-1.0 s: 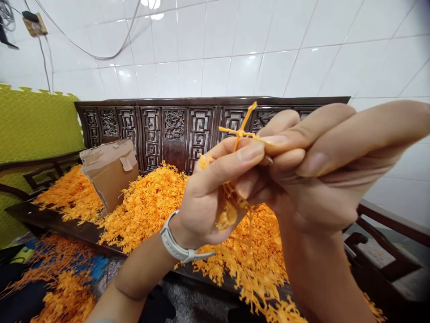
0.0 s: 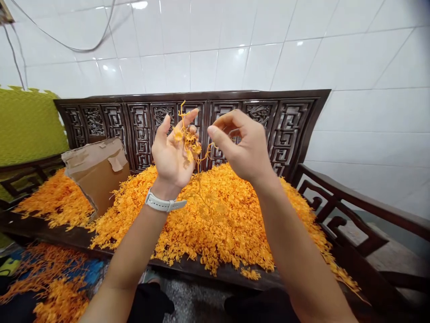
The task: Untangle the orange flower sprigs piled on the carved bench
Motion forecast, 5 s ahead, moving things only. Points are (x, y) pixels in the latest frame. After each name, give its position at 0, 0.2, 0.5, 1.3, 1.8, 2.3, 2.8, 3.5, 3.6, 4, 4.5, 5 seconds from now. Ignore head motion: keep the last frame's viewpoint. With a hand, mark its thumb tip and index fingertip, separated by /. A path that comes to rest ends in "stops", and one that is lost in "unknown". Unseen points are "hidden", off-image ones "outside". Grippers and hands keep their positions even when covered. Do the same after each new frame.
orange plastic flower sprig: (191, 145) (195, 144) (203, 147) (210, 154) (208, 153) (208, 162) (197, 161) (199, 164) (190, 163) (196, 160) (199, 163) (191, 159)
left hand: (171, 110)/(197, 113) (189, 118)/(204, 118) (196, 123)/(205, 129) (218, 144)/(214, 149) (211, 145)/(207, 148) (203, 162)/(202, 159) (198, 145)/(195, 148) (201, 155)/(198, 157) (192, 153)/(190, 155) (193, 151)/(190, 151) (201, 158)/(195, 157) (186, 147)/(184, 146)
right hand: (209, 128)/(215, 133) (196, 142)/(201, 140) (208, 133)/(207, 138) (242, 150)/(244, 145) (208, 152)/(217, 164) (208, 173)/(218, 180) (219, 164)/(216, 169) (194, 190)/(201, 198) (185, 206)/(190, 211) (207, 168)/(208, 175) (188, 199)/(194, 209) (205, 177)/(206, 178)

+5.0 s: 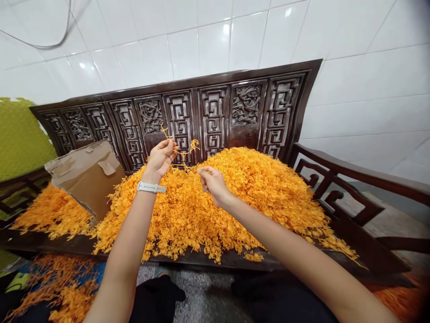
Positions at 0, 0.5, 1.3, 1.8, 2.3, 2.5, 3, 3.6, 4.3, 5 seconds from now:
orange plastic flower sprig: (181, 153) (194, 166) (210, 167) (215, 173) (178, 164) (182, 146) (207, 156) (197, 157) (185, 154) (195, 166)
left hand: (175, 141)/(172, 141) (194, 154)/(190, 152) (210, 172)/(206, 174) (217, 176)/(206, 182) (186, 158)/(184, 169) (191, 141)/(191, 154) (210, 155)/(204, 156) (198, 153)/(191, 154) (181, 145)/(180, 151) (191, 155)/(192, 159)
right hand: (198, 170)/(199, 171) (196, 169)/(198, 173) (213, 157)/(216, 161) (212, 160)/(216, 162) (214, 159)/(220, 158) (214, 162)/(221, 157) (209, 156)/(211, 160) (211, 154)/(208, 159) (222, 157)/(223, 151) (205, 162)/(205, 169)

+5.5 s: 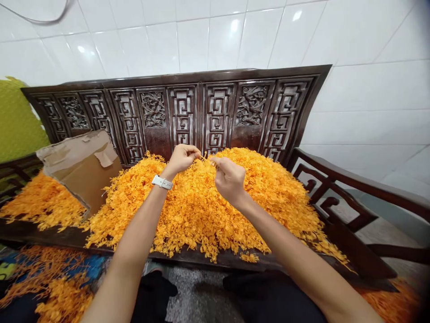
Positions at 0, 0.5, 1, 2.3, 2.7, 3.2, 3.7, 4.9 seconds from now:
orange plastic flower sprig: (203, 162) (183, 146) (201, 139) (192, 141) (183, 142) (178, 139) (187, 128) (193, 126)
left hand: (196, 155)/(197, 158) (182, 139)/(180, 144) (206, 141)/(201, 145) (193, 111)/(188, 136) (183, 111)/(182, 135) (169, 109)/(171, 125) (172, 113)/(167, 113) (190, 114)/(205, 129)
right hand: (222, 164)/(208, 163) (223, 160)/(228, 154) (209, 116)/(205, 133) (195, 107)/(197, 130) (199, 102)/(204, 129) (214, 116)/(214, 121) (230, 107)/(215, 122) (215, 113)/(219, 132)

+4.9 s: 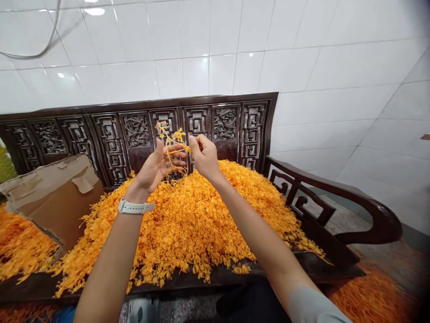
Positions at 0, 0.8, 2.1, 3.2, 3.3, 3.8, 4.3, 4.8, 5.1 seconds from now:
orange plastic flower sprig: (172, 148) (176, 143) (171, 140) (168, 144) (168, 145) (154, 142) (154, 147) (164, 146) (165, 147)
left hand: (167, 140)/(183, 150) (187, 143)/(184, 148) (185, 149)/(185, 148) (189, 149)/(176, 153) (190, 150)/(177, 154) (164, 151)/(154, 149) (165, 146)/(160, 148) (181, 149)/(177, 152) (179, 150)/(175, 156)
right hand: (190, 136)/(196, 151) (195, 135)/(197, 152) (185, 140)/(180, 149) (181, 142)/(184, 157) (181, 144)/(184, 159) (193, 140)/(199, 159) (203, 135)/(203, 149) (183, 140)/(182, 156) (178, 148)/(175, 159)

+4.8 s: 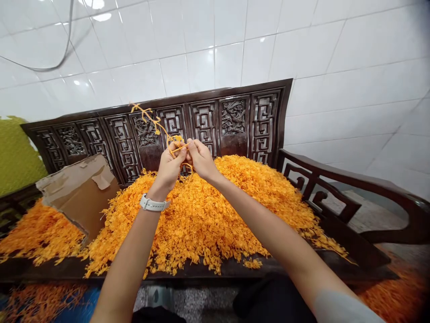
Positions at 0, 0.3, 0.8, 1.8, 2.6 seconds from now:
orange plastic flower sprig: (171, 144) (172, 144) (179, 151) (174, 180) (166, 189)
left hand: (188, 145)/(184, 149) (186, 147)/(182, 153) (187, 150)/(183, 156) (187, 185)/(190, 184) (176, 193)/(179, 199)
right hand: (189, 137)/(189, 153) (184, 144)/(182, 155) (199, 134)/(203, 153) (187, 200)/(196, 204) (204, 185)/(209, 175)

